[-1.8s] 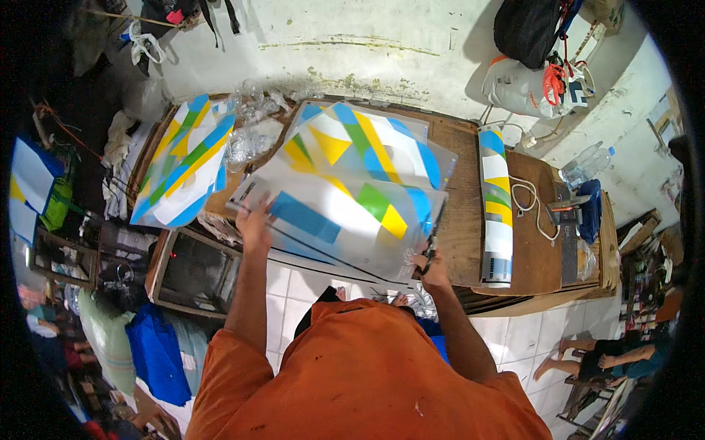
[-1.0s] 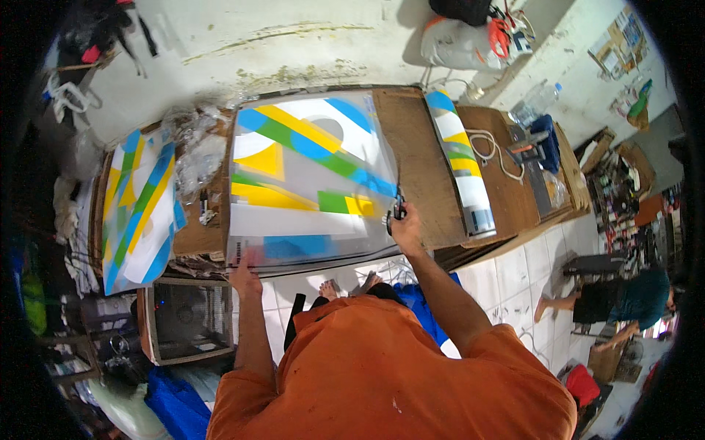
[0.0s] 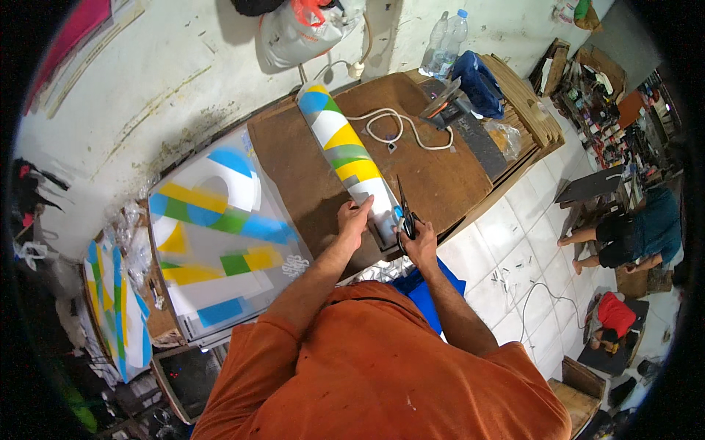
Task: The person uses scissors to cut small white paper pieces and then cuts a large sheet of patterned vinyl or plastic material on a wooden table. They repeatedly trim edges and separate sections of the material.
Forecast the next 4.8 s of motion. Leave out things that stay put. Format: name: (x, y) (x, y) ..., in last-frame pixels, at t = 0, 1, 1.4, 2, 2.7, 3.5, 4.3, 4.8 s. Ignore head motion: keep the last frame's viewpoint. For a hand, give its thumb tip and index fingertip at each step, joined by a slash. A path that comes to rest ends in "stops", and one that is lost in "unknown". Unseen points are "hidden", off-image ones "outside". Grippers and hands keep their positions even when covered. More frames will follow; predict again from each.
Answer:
black scissors: (407, 213) (419, 192) (420, 195) (420, 195) (420, 195) (420, 195) (420, 195) (411, 188)
roll of patterned plastic film: (349, 161) (336, 176) (295, 184) (299, 178) (276, 188) (311, 190) (271, 216) (290, 215)
left hand: (373, 199)/(363, 204) (340, 202)/(335, 197) (282, 216)/(267, 203) (303, 210)/(282, 185) (219, 242)/(204, 218) (252, 239)/(234, 220) (189, 292)/(178, 273) (196, 299)/(207, 295)
right hand: (398, 231)/(408, 225) (415, 206)/(425, 195) (337, 225)/(356, 205) (344, 216)/(367, 196) (339, 211)/(365, 186) (386, 180)/(407, 167) (355, 190)/(378, 176) (425, 193)/(440, 185)

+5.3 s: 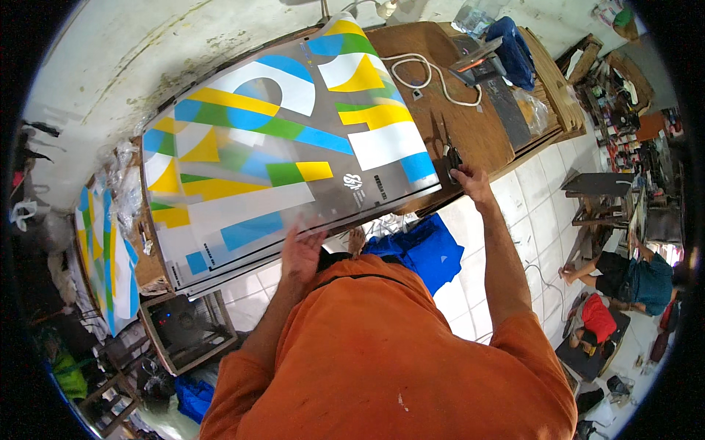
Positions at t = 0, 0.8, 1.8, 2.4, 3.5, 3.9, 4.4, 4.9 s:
black scissors: (449, 152) (406, 255) (386, 221) (376, 208) (345, 166) (327, 139) (294, 89) (279, 71)
roll of patterned plastic film: (303, 154) (312, 153) (308, 152) (306, 148) (302, 144) (298, 141) (288, 138) (286, 140)
left hand: (290, 226)/(302, 218) (363, 210)/(368, 212) (364, 210)/(366, 212) (364, 207)/(366, 211) (364, 207)/(368, 211) (361, 206)/(368, 209) (359, 206)/(367, 211) (360, 208)/(372, 213)
right hand: (452, 172)/(456, 172) (400, 256)/(393, 269) (380, 206)/(372, 234) (372, 187)/(363, 217) (358, 142)/(362, 178) (346, 118)/(348, 152) (323, 76)/(318, 108) (315, 57)/(307, 85)

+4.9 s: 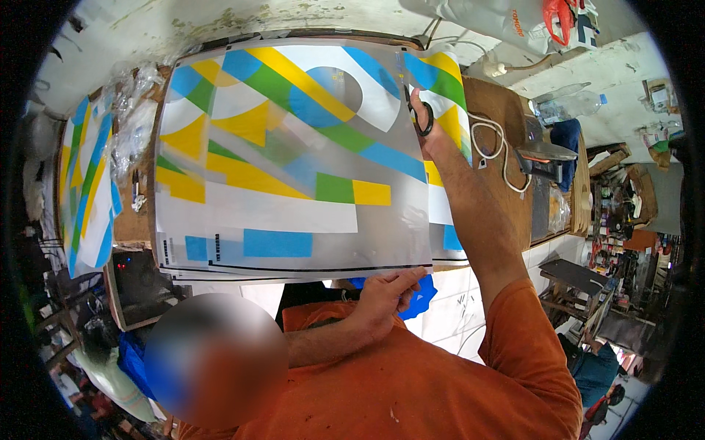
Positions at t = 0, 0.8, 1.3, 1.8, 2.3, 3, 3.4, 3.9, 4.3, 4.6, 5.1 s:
black scissors: (418, 108) (414, 90) (415, 71) (425, 70) (414, 197) (362, 224) (371, 214) (368, 228) (350, 213) (351, 204) (474, 246)
roll of patterned plastic film: (347, 154) (345, 156) (345, 155) (438, 157) stops
cut patterned plastic sheet: hidden hidden hidden (296, 162) (283, 173) (241, 180) (251, 169) (245, 168) (230, 159) (244, 161) (256, 157)
left hand: (416, 272)/(423, 278) (422, 274)/(426, 290) (425, 284)/(428, 295) (414, 273)/(419, 284) (367, 251)/(380, 256) (168, 221)/(162, 209) (177, 237)/(178, 230) (183, 187)/(182, 174) (153, 176)/(152, 160) (171, 181)/(169, 168) (271, 199)/(259, 173)
right hand: (420, 85)/(390, 104) (417, 67)/(394, 94) (413, 49)/(399, 77) (423, 59)/(414, 80) (396, 219)/(407, 208) (352, 238)/(359, 228) (362, 220)/(371, 219) (352, 236)/(356, 222) (338, 231)/(343, 218) (346, 219)/(354, 212) (458, 250)/(465, 253)

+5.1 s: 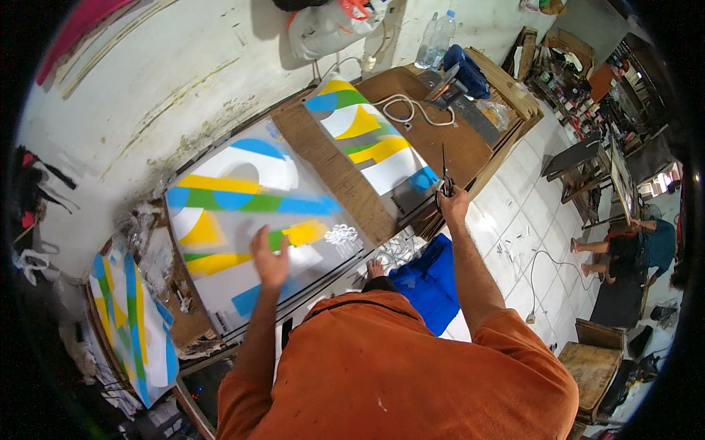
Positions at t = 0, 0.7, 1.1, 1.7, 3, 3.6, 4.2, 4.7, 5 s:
black scissors: (445, 180) (450, 158) stops
roll of patterned plastic film: (372, 145) (369, 141) (340, 158) (365, 154) (331, 175) (306, 190) (271, 214) (275, 211) (280, 203)
left hand: (283, 240)/(265, 227) (376, 186)/(367, 176) (324, 192)/(309, 182) (345, 189)/(333, 173) (244, 245)/(228, 232) (236, 275)/(229, 266) (218, 302)/(208, 298) (212, 309)/(205, 303) (217, 303)/(210, 298)
right hand: (437, 192)/(445, 191) (424, 171)/(428, 163) (376, 186)/(389, 165) (405, 164)/(417, 151) (389, 156)/(405, 146) (376, 168)/(391, 156) (371, 182)/(388, 165) (365, 181)/(381, 170) (371, 173)/(389, 161)

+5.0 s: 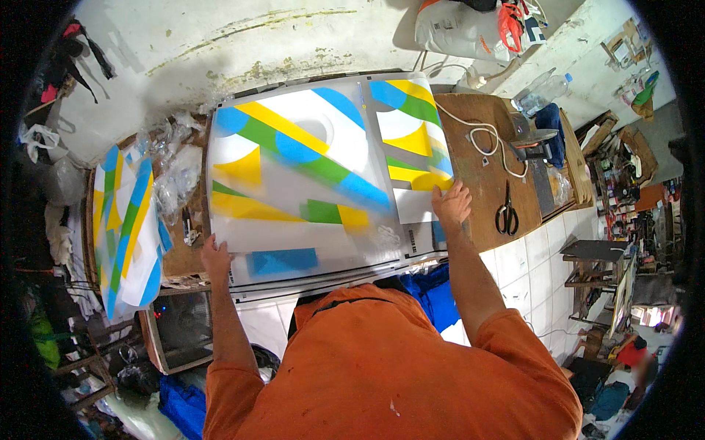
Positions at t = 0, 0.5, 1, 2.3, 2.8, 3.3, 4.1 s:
black scissors: (507, 210) (507, 210) (507, 210) (488, 264) (430, 304) (425, 289) (423, 252)
roll of patterned plastic film: (336, 178) (337, 184) (333, 183) (350, 183) stops
left hand: (224, 245)/(217, 237) (238, 375)/(200, 316) unknown
right hand: (434, 189)/(455, 185) (432, 188)/(455, 179) (434, 187)/(456, 174) (478, 269)/(477, 263) (437, 298)/(413, 311) (426, 280)/(413, 300) (424, 235)/(415, 261)

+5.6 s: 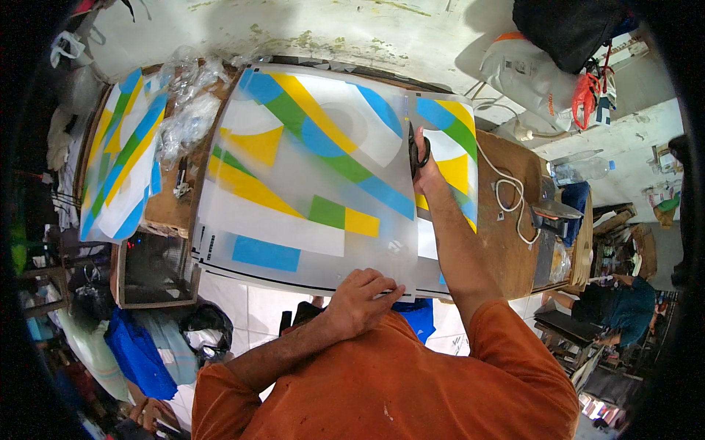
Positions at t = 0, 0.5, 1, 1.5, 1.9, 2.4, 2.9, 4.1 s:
black scissors: (415, 150) (419, 122) (426, 130) (378, 260) (399, 246) (390, 248) (383, 240) (495, 262)
roll of patterned plastic film: (352, 181) (352, 181) (446, 195) (446, 195) (446, 195) (446, 195) (446, 195) (441, 199)
cut patterned plastic sheet: hidden hidden (293, 186) (289, 179) (296, 175) (303, 177) (301, 178) (318, 180)
left hand: (381, 309)/(404, 289) (384, 317)/(406, 292) (383, 301)/(392, 285) (239, 214)/(214, 202) (237, 209)/(222, 204) (230, 206)/(216, 203) (221, 192)/(210, 188) (410, 238)/(405, 219)
right hand: (424, 127)/(397, 138) (424, 99)/(416, 125) (432, 110)/(415, 132) (367, 267)/(385, 265) (389, 258)/(402, 255) (380, 260)/(393, 257) (373, 258)/(384, 253) (489, 272)/(501, 269)

